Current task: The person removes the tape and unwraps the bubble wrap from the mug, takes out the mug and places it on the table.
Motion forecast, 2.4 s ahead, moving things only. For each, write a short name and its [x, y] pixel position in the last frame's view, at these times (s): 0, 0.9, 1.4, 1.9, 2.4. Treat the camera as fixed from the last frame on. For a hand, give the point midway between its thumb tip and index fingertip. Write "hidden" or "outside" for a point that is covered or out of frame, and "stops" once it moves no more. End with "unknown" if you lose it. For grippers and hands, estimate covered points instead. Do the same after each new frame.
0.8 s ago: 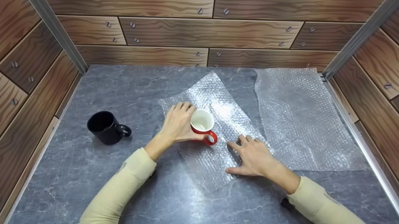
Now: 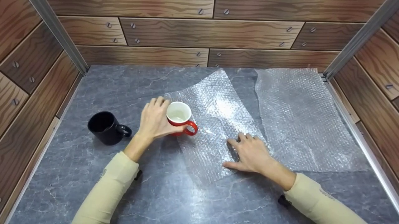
red mug with white interior: [179, 118] [160, 114] [158, 115] [156, 118] [155, 120]
clear bubble wrap sheet: [216, 126] [217, 122] [219, 121] [221, 120] [221, 118]
left hand: [185, 119] [166, 115] [165, 115] [162, 119] [161, 121]
right hand: [230, 153] [230, 147] stops

